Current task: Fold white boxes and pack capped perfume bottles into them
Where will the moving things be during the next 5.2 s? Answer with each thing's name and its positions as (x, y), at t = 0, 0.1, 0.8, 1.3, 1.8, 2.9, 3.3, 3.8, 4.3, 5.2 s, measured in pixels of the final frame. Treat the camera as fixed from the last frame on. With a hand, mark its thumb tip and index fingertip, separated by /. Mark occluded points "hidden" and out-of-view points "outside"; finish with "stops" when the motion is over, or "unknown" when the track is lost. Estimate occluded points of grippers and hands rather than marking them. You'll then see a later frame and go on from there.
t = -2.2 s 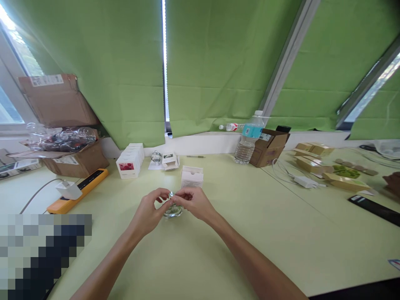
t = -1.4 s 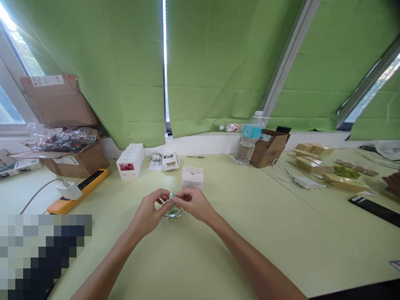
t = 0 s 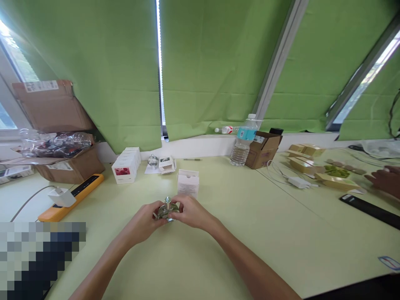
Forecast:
round glass perfume bottle with silver cap: (167, 211) (167, 211) (172, 210) (170, 208) (163, 202) (159, 201) (156, 205) stops
white perfume box with printed text: (188, 183) (188, 183) (188, 183) (188, 183) (186, 186) (181, 186) (181, 188) (181, 193) (172, 207) (173, 205)
left hand: (167, 218)/(165, 219) (167, 218)/(165, 219) (170, 217)/(169, 217) (166, 214)/(167, 213) (160, 208)/(161, 204) (162, 203)/(158, 189) (159, 199)/(154, 186) (166, 205)/(162, 191) (167, 209)/(173, 202) (167, 208)/(174, 207)
right hand: (170, 217)/(169, 210) (171, 217)/(169, 211) (171, 218)/(173, 212) (172, 212)/(169, 206) (189, 187)/(188, 175) (187, 189)/(183, 187) (187, 192)/(185, 194) (185, 195)/(186, 197) (175, 203)/(174, 205) (184, 190)/(191, 195)

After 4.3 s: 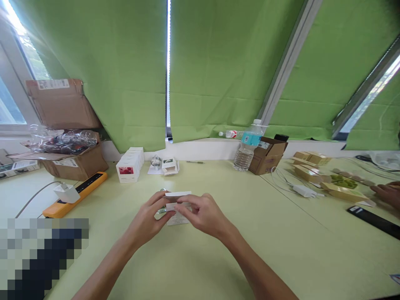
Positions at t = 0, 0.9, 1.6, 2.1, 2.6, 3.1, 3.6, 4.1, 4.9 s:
left hand: (171, 210)/(176, 204) (171, 209)/(177, 209) (170, 209)/(177, 206) (169, 207)/(174, 207) (169, 207)/(174, 208) (168, 207)/(171, 198) (165, 207)/(167, 203) (167, 208)/(169, 201) (163, 206)/(170, 203)
right hand: (180, 206)/(178, 207) (189, 193)/(195, 198) (193, 194)/(193, 192) (189, 192)/(190, 198) (188, 193)/(191, 201) (189, 197)/(193, 202) (189, 196)/(192, 201) (188, 201)/(192, 203) (187, 205)/(192, 203)

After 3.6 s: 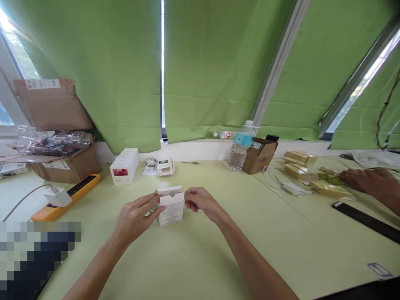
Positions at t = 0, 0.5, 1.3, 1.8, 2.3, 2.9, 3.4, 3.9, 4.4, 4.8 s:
white perfume box with printed text: (171, 207) (171, 209) (171, 209) (171, 210) (170, 210) (156, 201) (128, 185) (141, 193) (149, 196) (151, 195)
left hand: (160, 208)/(162, 204) (161, 208)/(163, 201) (157, 207)/(164, 204) (162, 210)/(165, 203) (164, 211)/(157, 187) (149, 196)/(142, 179) (122, 182)/(114, 171) (136, 192)/(133, 182) (146, 196)/(142, 184) (147, 197)/(142, 185)
right hand: (183, 196)/(187, 201) (181, 201)/(186, 203) (181, 205)/(186, 203) (182, 199)/(187, 203) (183, 196)/(188, 204) (183, 192)/(183, 194) (172, 205)/(171, 197) (169, 210)/(168, 197) (165, 215)/(164, 198) (162, 216)/(162, 203)

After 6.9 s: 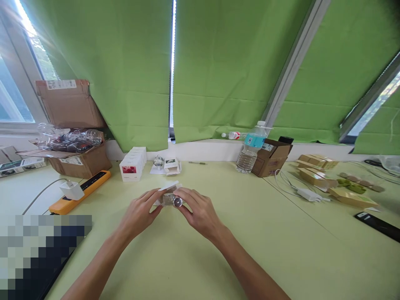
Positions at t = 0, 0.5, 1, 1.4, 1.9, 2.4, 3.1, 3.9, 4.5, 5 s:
round glass perfume bottle with silver cap: (172, 199) (170, 205) (172, 203) (179, 196) (174, 200) (172, 204) (172, 207) (171, 207) hidden hidden
white perfume box with printed text: (167, 193) (170, 195) (169, 198) (174, 210) (175, 213) (175, 213) (176, 212) (177, 212) (178, 211) (180, 211)
left hand: (160, 204)/(168, 190) (161, 206)/(170, 194) (163, 208)/(171, 193) (170, 208)/(174, 194) (175, 210)/(177, 201) (174, 211)/(177, 203) (172, 214)/(178, 204) (173, 212)/(177, 203) (177, 212)/(178, 199) (174, 210)/(168, 193)
right hand: (179, 205)/(173, 194) (177, 207)/(169, 200) (177, 207)/(172, 198) (181, 203)/(180, 197) (178, 205)/(174, 198) (171, 208)/(173, 206) (169, 214)/(172, 213) (174, 213)/(173, 210) (179, 204)/(180, 207) (203, 182)/(201, 200)

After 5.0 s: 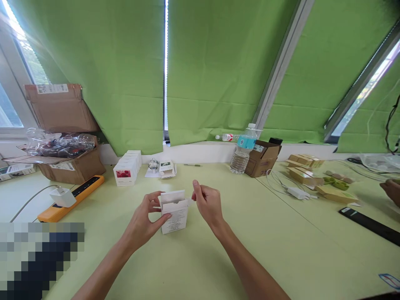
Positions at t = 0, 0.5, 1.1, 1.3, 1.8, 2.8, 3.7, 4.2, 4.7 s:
left hand: (168, 213)/(162, 196) (168, 214)/(164, 201) (166, 211)/(169, 200) (165, 209)/(168, 204) (164, 206)/(165, 203) (167, 205)/(170, 207) (167, 205)/(171, 207) (170, 204)/(171, 211) (168, 205)/(171, 211)
right hand: (196, 184)/(195, 202) (198, 183)/(193, 199) (185, 197)/(186, 207) (184, 200)/(183, 206) (186, 198)/(186, 198) (182, 205)/(179, 214) stops

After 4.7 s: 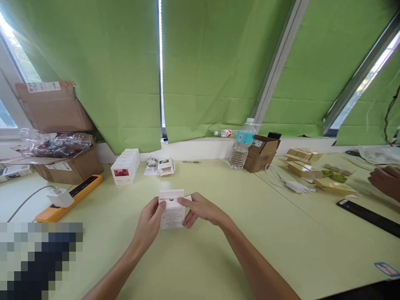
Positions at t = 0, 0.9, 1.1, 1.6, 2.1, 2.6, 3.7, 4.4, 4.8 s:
left hand: (166, 202)/(169, 208) (157, 196)/(166, 193) (160, 198)/(171, 195) (161, 199)/(172, 194) (164, 200)/(173, 197) (165, 200)/(174, 197) (164, 201)/(164, 199) (163, 201)/(167, 196) (163, 200)/(166, 197)
right hand: (178, 200)/(177, 211) (187, 190)/(176, 204) (187, 199)/(178, 205) (179, 199)/(178, 207) (179, 199)/(182, 210) (179, 199)/(179, 210) (190, 186)/(178, 203) (190, 191)/(183, 203) (189, 195)/(183, 206)

